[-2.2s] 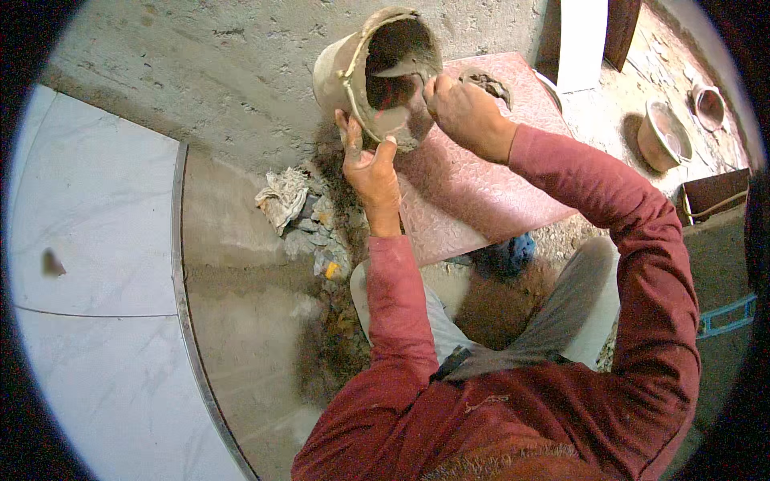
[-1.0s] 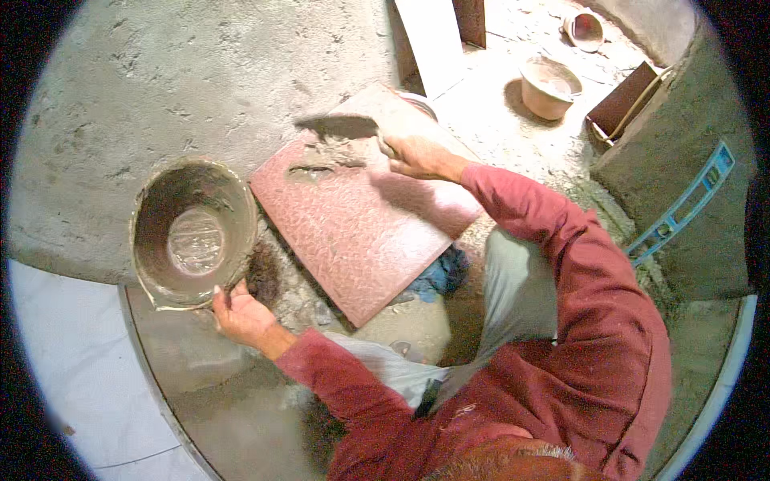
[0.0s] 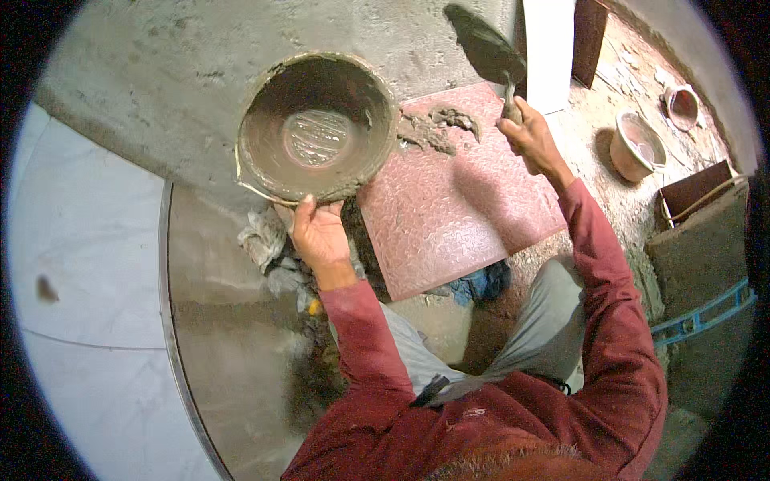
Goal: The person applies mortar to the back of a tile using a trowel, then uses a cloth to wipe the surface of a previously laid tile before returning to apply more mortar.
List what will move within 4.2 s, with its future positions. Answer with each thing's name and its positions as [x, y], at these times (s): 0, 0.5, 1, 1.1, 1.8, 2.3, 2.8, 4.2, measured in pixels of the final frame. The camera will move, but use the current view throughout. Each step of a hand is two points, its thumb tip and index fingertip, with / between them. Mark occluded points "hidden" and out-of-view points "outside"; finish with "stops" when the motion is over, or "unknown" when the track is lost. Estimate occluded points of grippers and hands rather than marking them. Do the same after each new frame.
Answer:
mortar-coated plastic bucket: [318, 127] [376, 115] [389, 124] [384, 121] [375, 129] [362, 134] [335, 134] [410, 127]
steel trowel with yellow handle: [503, 67] [475, 114] [434, 166] [438, 164] [449, 171] [469, 75] [467, 145] [539, 105]
left hand: [309, 202]/[297, 179] [367, 186]/[333, 160] [385, 189]/[353, 151] [383, 186]/[348, 152] [373, 190]/[342, 159] [331, 196]/[311, 172] [320, 193]/[308, 176] [351, 197]/[354, 175]
right hand: [499, 125]/[506, 123] [499, 146]/[507, 134] [435, 171]/[440, 177] [444, 161]/[447, 175] [466, 173]/[471, 179] [493, 110]/[498, 110] [494, 163]/[501, 169] [538, 122]/[515, 115]

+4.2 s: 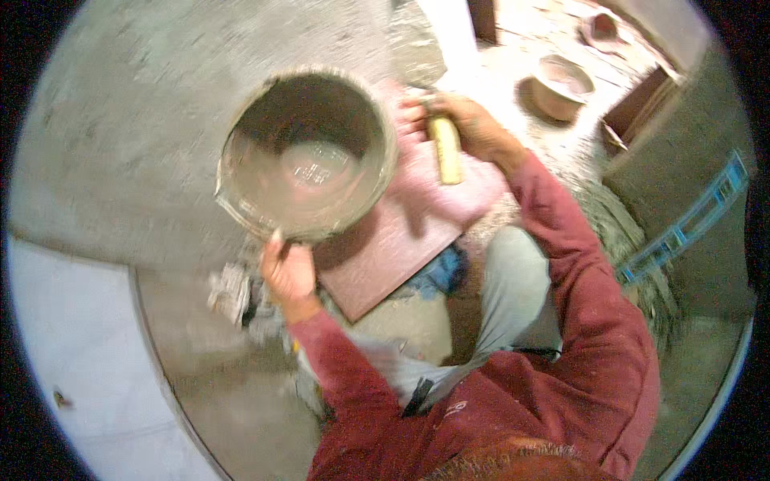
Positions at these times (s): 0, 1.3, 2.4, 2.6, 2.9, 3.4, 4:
steel trowel with yellow handle: [427, 84] [520, 59] [405, 118] [406, 120] [395, 105] [396, 111] [406, 109]
left hand: [274, 239]/[272, 217] [288, 264]/[275, 259] [326, 276]/[308, 259] [328, 277]/[309, 259] [334, 275]/[311, 258] [335, 280]/[314, 263] [331, 273]/[309, 255]
right hand: [429, 102]/[407, 104] [523, 69]/[522, 73] [417, 128]/[421, 125] [418, 116]/[425, 125] [401, 99]/[411, 112] [408, 113]/[412, 110] [416, 106]/[414, 122]

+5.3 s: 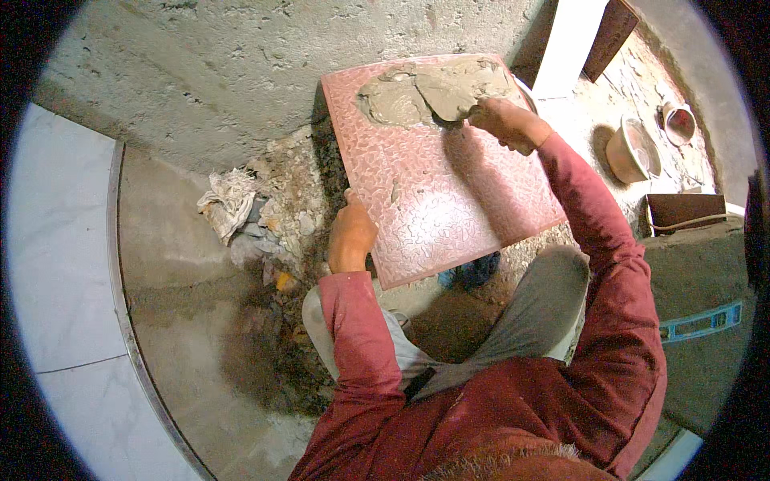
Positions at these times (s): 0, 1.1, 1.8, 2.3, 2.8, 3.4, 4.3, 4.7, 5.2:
steel trowel with yellow handle: [457, 103] [396, 102] [448, 110] [413, 113] [490, 96] [515, 94] [435, 104] [398, 97] [412, 124]
left hand: [361, 217]/[344, 193] [364, 211]/[347, 192] [367, 218]/[357, 201] [357, 224]/[349, 214] [368, 218]/[356, 203] [361, 221]/[353, 213] [366, 218]/[361, 214] [373, 217]/[357, 196] [362, 216]/[349, 200]
right hand: [475, 120]/[478, 120] [418, 120]/[426, 111] [453, 110]/[441, 121] [441, 126]/[427, 104] [502, 111]/[506, 106] [527, 105]/[532, 118] [452, 96]/[444, 116] [410, 92]/[411, 101] [429, 131]/[432, 131]

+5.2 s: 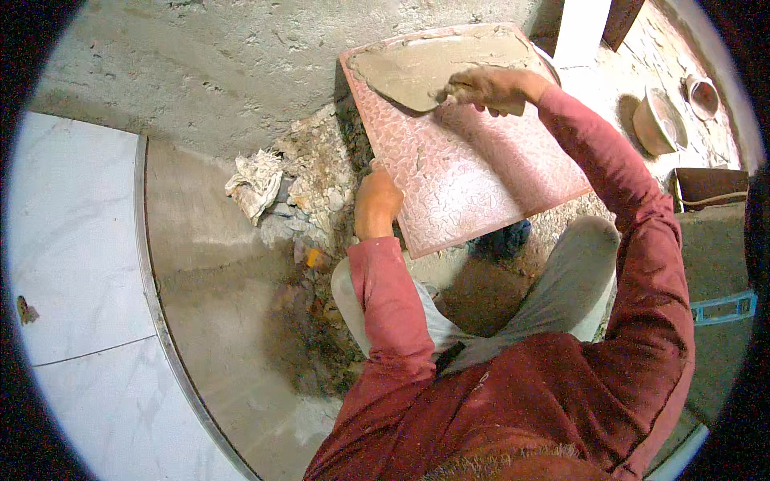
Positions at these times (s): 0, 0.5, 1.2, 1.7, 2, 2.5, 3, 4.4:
steel trowel with yellow handle: [433, 93] [444, 101] [464, 143] [570, 108] [555, 99] [590, 180] [571, 216] [581, 235]
left hand: [391, 188]/[377, 172] [385, 189]/[376, 174] [388, 186]/[377, 171] [393, 186]/[379, 173] [391, 182]/[379, 171] [383, 180]/[367, 157] [381, 184]/[358, 164] [378, 176]/[370, 186]
right hand: [451, 98]/[454, 99] [464, 102]/[472, 109] [498, 152]/[498, 143] [595, 146]/[600, 133] [571, 139]/[578, 127] [602, 207]/[596, 204] [593, 259]/[591, 241] [596, 265]/[602, 254]

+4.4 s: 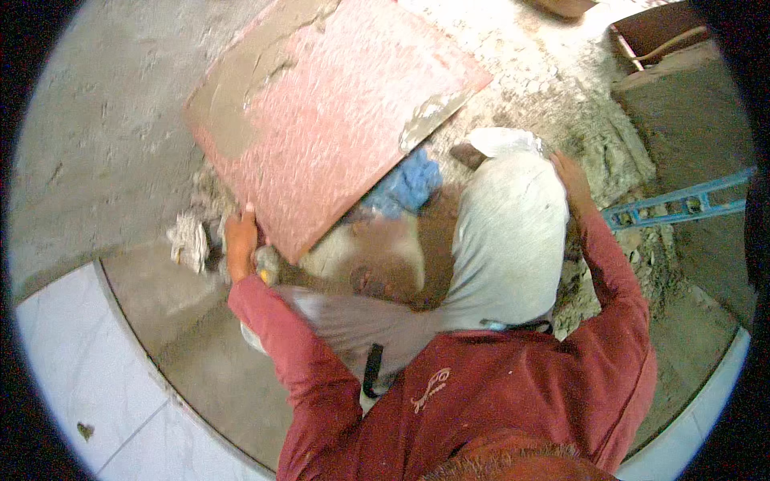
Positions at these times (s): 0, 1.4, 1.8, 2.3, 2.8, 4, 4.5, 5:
steel trowel with yellow handle: [511, 143] [515, 0] outside outside outside outside [297, 120] [314, 116]
left hand: [249, 202]/[252, 212] [259, 221]/[260, 218] [260, 204]/[263, 204] [258, 197]/[263, 200] [258, 187]/[261, 189] [244, 217]/[247, 219] [240, 213]/[244, 217] [236, 226]/[239, 225]
right hand: [545, 171]/[548, 155] outside outside outside outside outside [335, 91]/[324, 74] [459, 102]/[451, 104]

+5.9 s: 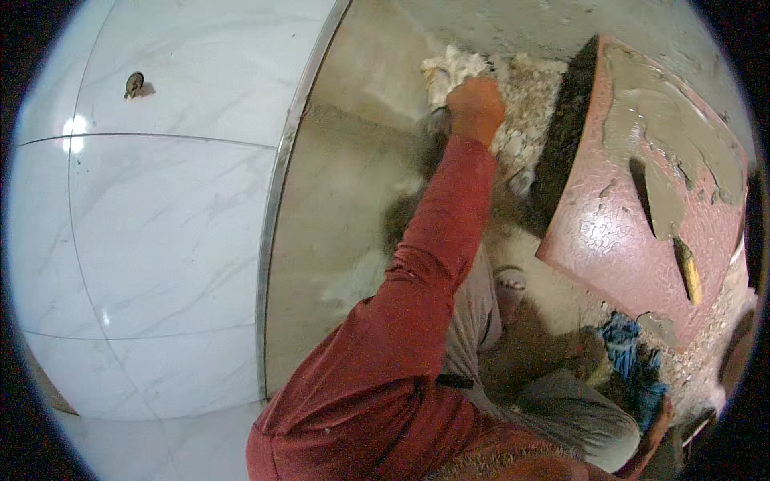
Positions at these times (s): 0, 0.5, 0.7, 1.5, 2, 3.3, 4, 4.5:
blue cloth rag: [633, 367] [628, 474] outside [125, 181] [110, 176] [39, 274] [60, 324] hidden
left hand: [495, 97]/[489, 98] [334, 227]/[334, 202] [106, 286]/[96, 263] [61, 332]/[51, 335] [62, 336]/[50, 335] [60, 319]/[55, 317] [202, 468]/[196, 459] [158, 455]/[157, 447]

